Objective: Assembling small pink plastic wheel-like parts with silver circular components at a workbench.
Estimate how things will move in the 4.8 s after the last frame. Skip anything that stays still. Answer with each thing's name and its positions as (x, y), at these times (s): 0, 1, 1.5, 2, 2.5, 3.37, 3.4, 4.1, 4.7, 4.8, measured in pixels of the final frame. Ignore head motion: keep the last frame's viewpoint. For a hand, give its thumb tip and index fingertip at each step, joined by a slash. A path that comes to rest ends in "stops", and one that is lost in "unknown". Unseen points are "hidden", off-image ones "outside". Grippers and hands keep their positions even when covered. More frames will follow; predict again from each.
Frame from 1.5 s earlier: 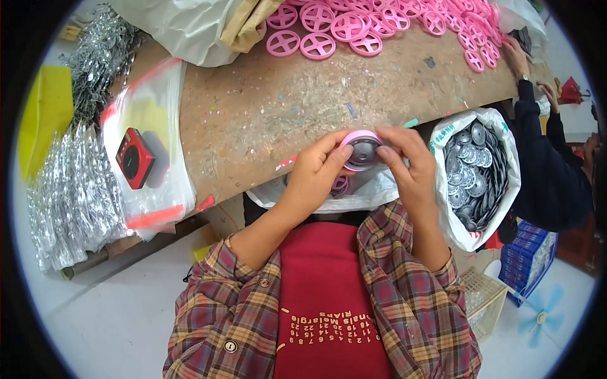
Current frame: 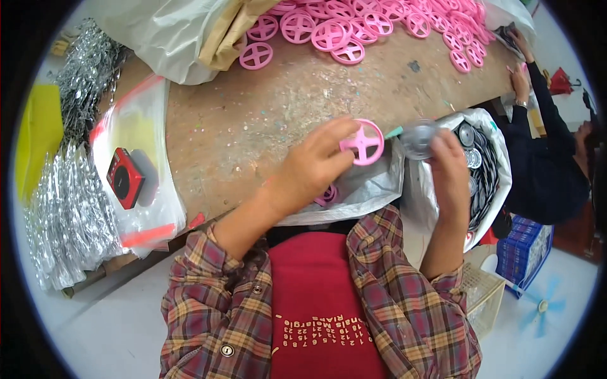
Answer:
pink plastic wheel: (361, 142) (348, 178) hidden hidden hidden hidden hidden hidden hidden hidden
silver hubcap disc: (420, 140) (346, 177) hidden hidden hidden hidden hidden hidden hidden hidden
pink plastic wheel: (256, 56) (256, 56) (256, 56) (278, 90) (288, 134) (338, 184) (339, 183) hidden hidden hidden
silver hubcap disc: hidden hidden hidden (467, 145) (461, 171) (341, 180) (342, 180) hidden hidden hidden
left hand: (342, 158)/(347, 147) (339, 186)/(339, 157) (283, 90)/(282, 79) (281, 90)/(272, 70) (296, 127)/(292, 117) (339, 166)/(347, 156) (339, 169)/(345, 157) (290, 176)/(290, 157) (283, 178)/(278, 159) (283, 179)/(278, 157)
right hand: (435, 139)/(429, 134) (356, 183)/(360, 164) (476, 140)/(486, 133) (471, 149)/(478, 139) (470, 174)/(476, 159) (356, 171)/(353, 165) (358, 171)/(354, 164) (385, 40)/(385, 20) outside outside

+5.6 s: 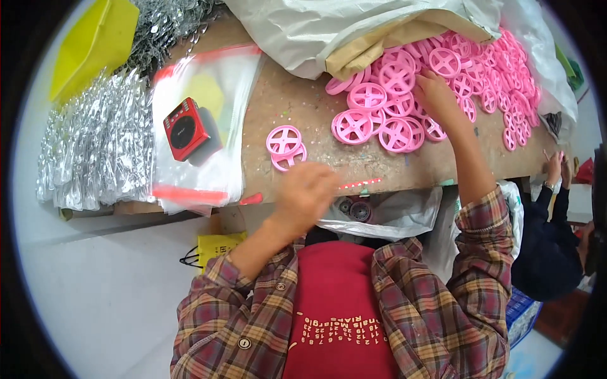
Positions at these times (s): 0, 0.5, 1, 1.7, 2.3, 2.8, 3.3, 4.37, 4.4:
white woven sack: (379, 214) (379, 214) (379, 214) (379, 214) (379, 214) (370, 208) (357, 222) (368, 217) (368, 217)
pink plastic wheel: (284, 140) (305, 117) (312, 95) (397, 212) (389, 211) hidden hidden hidden hidden
pink plastic wheel: (289, 156) (289, 156) (289, 156) (289, 156) (289, 156) (289, 156) (289, 156) (319, 133) (327, 139)
left hand: (334, 191)/(340, 179) (309, 142)/(310, 133) (309, 110)/(303, 105) (386, 206)/(390, 193) (380, 215)/(385, 193) (347, 222)/(355, 212) (333, 257)/(340, 254) (309, 151)/(308, 145) (316, 160)/(315, 154)
right hand: (416, 83)/(414, 75) (463, 148)/(460, 139) (462, 235)/(473, 221) (412, 229)/(409, 223) (398, 214)/(399, 200) (386, 235)/(388, 216) (383, 273)/(381, 265) (471, 227)/(477, 223) (471, 225)/(477, 222)

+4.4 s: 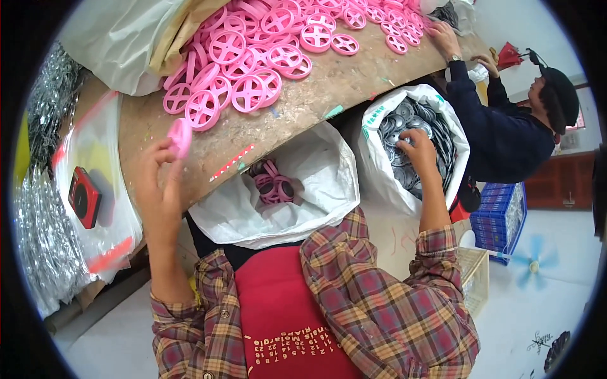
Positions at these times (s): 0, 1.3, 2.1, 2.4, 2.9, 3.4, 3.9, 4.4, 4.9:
pink plastic wheel: (179, 138) (288, 185) hidden hidden hidden hidden hidden hidden hidden
silver hubcap disc: (402, 140) (289, 187) hidden hidden hidden hidden hidden hidden hidden
pink plastic wheel: (202, 110) (202, 110) (208, 107) (227, 139) (282, 187) (283, 204) hidden hidden hidden
silver hubcap disc: hidden hidden hidden (401, 115) (284, 188) (285, 206) hidden hidden hidden
pink plastic wheel: hidden hidden hidden (196, 119) (196, 119) (196, 119) (201, 122) (210, 156) (287, 183)
left hand: (178, 163)/(174, 159) (281, 199)/(280, 177) (209, 125)/(205, 119) (220, 157)/(221, 152) (273, 185)/(279, 169) (283, 216)/(280, 191) (211, 134)/(207, 124) (218, 174)/(212, 169) (267, 183)/(277, 179)
right hand: (400, 144)/(405, 138) (299, 186)/(297, 173) (394, 124)/(396, 119) (408, 127)/(416, 113) (301, 175)/(296, 164) (309, 195)/(306, 182) (402, 146)/(405, 140) (392, 157)/(398, 148) (348, 169)/(350, 159)

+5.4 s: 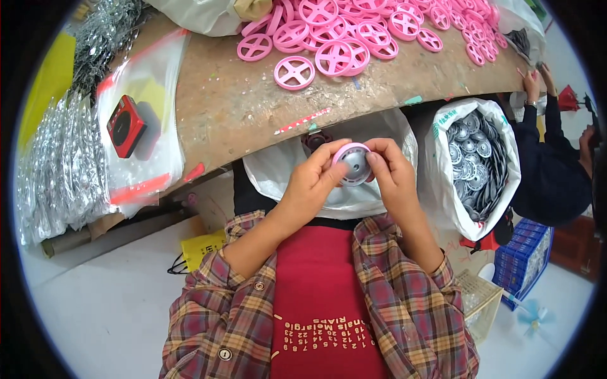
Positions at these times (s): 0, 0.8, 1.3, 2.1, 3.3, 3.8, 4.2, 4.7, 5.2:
pink plastic wheel: (294, 73) (294, 75) (353, 131) (349, 151) hidden hidden hidden hidden hidden
silver hubcap disc: hidden hidden (383, 146) (351, 154) hidden hidden hidden hidden hidden
pink plastic wheel: (333, 57) (333, 57) (333, 57) (333, 57) (334, 59) (326, 96) (343, 143) (350, 156) hidden
silver hubcap disc: hidden hidden hidden hidden hidden (474, 147) (349, 145) (351, 158) hidden
left hand: (345, 168)/(348, 147) (291, 95)/(292, 84) (347, 158)/(344, 149) (339, 154)/(343, 133) (334, 83)/(335, 70) (320, 107)/(315, 86) (334, 142)/(343, 123) (343, 166)/(345, 135) (324, 100)/(323, 87)
right hand: (368, 158)/(365, 149) (457, 159)/(464, 142) (393, 146)/(398, 122) (363, 147)/(367, 128) (460, 141)/(453, 129) (475, 152)/(479, 142) (366, 148)/(366, 123) (364, 161)/(363, 138) (471, 149)/(467, 133)

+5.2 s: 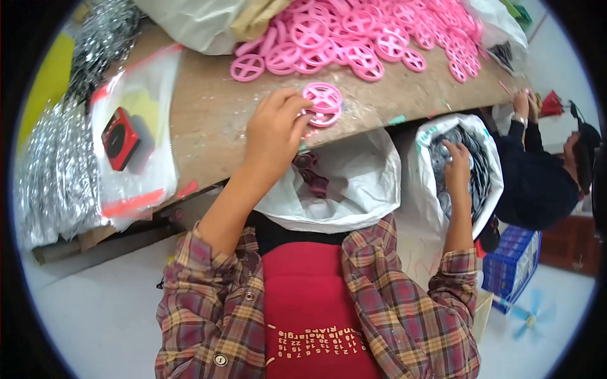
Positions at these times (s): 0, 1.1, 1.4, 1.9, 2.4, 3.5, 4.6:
pink plastic wheel: (322, 98) (333, 146) (341, 171) (342, 181) hidden hidden hidden
silver hubcap disc: hidden (366, 159) (345, 172) (342, 183) hidden hidden hidden
pink plastic wheel: (322, 111) (322, 111) (322, 111) (322, 111) (322, 111) (334, 129) (331, 177)
silver hubcap disc: hidden hidden hidden hidden hidden (432, 161) (331, 178)
left hand: (309, 121)/(309, 109) (321, 147)/(328, 134) (325, 168)/(335, 151) (332, 191)/(335, 157) (314, 149)/(313, 136) (323, 136)/(316, 116) (322, 186)/(322, 167)
right hand: (450, 160)/(446, 145) (392, 179)/(386, 167) (364, 180)/(358, 163) (352, 185)/(351, 165) (439, 154)/(440, 147) (444, 165)/(449, 149) (338, 187)/(344, 166)

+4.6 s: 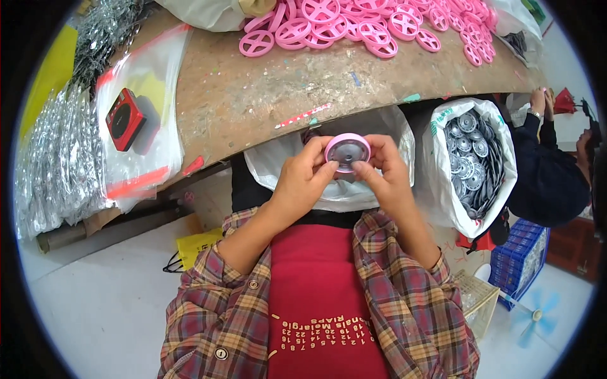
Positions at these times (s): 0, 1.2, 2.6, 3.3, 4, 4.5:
pink plastic wheel: (256, 44) (372, 135) (333, 171) hidden hidden hidden
pink plastic wheel: (293, 31) (293, 31) (293, 31) (295, 82) (308, 83) (344, 126)
silver hubcap disc: hidden hidden hidden (455, 149) (477, 150) (369, 115)
pink plastic wheel: hidden hidden (290, 40) (293, 70) (286, 65) (286, 65)
left hand: (337, 163)/(337, 144) (356, 127)/(364, 124) (333, 176)/(337, 147) (294, 101)/(291, 85) (308, 87)/(300, 61) (338, 126)/(338, 117)
right hand: (354, 165)/(360, 144) (397, 142)/(400, 126) (398, 153)/(399, 140) (448, 156)/(449, 152) (465, 155)/(467, 149) (390, 132)/(394, 115)

